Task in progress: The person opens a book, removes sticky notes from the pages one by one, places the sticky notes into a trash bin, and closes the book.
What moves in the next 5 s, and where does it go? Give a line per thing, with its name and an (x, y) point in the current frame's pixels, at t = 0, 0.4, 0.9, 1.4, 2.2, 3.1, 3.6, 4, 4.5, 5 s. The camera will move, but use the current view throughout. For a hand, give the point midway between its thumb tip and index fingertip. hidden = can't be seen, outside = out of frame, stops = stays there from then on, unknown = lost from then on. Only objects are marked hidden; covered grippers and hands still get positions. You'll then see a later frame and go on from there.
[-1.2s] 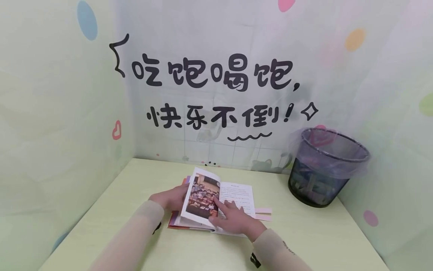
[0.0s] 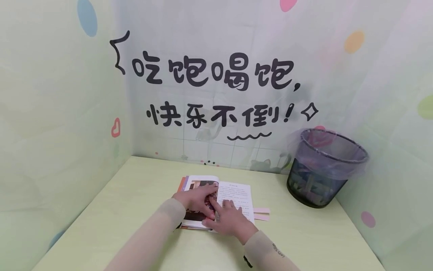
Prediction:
right hand: (201, 209) (205, 207) (219, 206) (241, 204) (234, 185) unknown

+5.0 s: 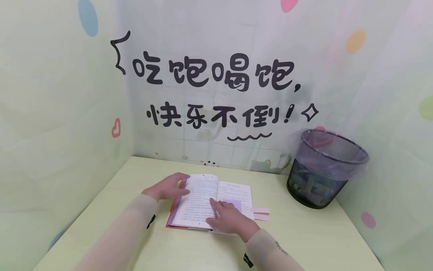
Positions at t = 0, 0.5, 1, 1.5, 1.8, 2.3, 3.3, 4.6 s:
purple square sticky note: (231, 206) (231, 206) (231, 206) (231, 206) (232, 208) (231, 207) (228, 202) (309, 141)
left hand: (185, 185) (211, 200) stops
right hand: (203, 208) (203, 209) (209, 206) (237, 199) (231, 210) (226, 206) (230, 206) (309, 149)

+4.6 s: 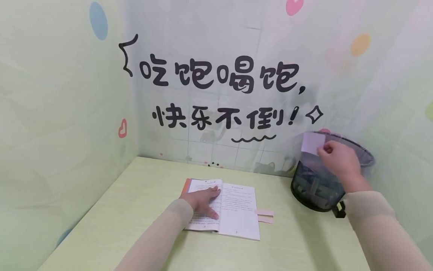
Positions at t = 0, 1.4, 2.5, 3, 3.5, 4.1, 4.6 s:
pink sticky note strip: (265, 212) (265, 212) (262, 212) (263, 213) (270, 202) (298, 159) (326, 145)
right hand: (313, 151) (277, 181) (262, 214) (264, 215) (271, 204) (297, 164) (328, 151)

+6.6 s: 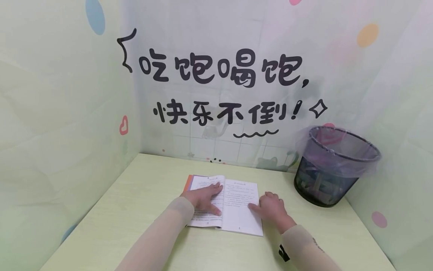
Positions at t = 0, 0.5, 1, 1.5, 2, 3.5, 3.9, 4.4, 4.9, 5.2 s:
right hand: (249, 206) (248, 197) (240, 187) (233, 195) (216, 197) (217, 202) (247, 199) (248, 201) (247, 196) (243, 186)

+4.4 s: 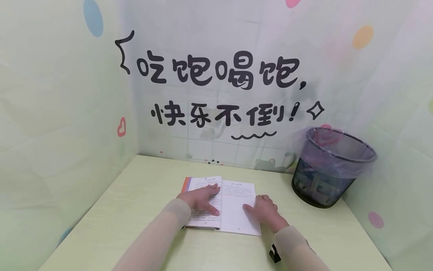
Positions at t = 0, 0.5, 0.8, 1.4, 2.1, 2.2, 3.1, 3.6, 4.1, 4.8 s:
right hand: (246, 202) (245, 198) (241, 188) (234, 190) (216, 195) (213, 198) (205, 205) (206, 205) (233, 196) (249, 196)

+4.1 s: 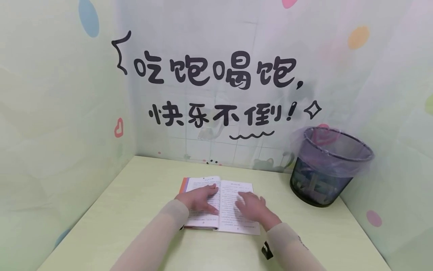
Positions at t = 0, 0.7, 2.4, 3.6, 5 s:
left hand: (214, 200) (214, 200) (207, 198) (189, 180) (215, 201)
right hand: (231, 196) (247, 196) (219, 199) (204, 203) (248, 202)

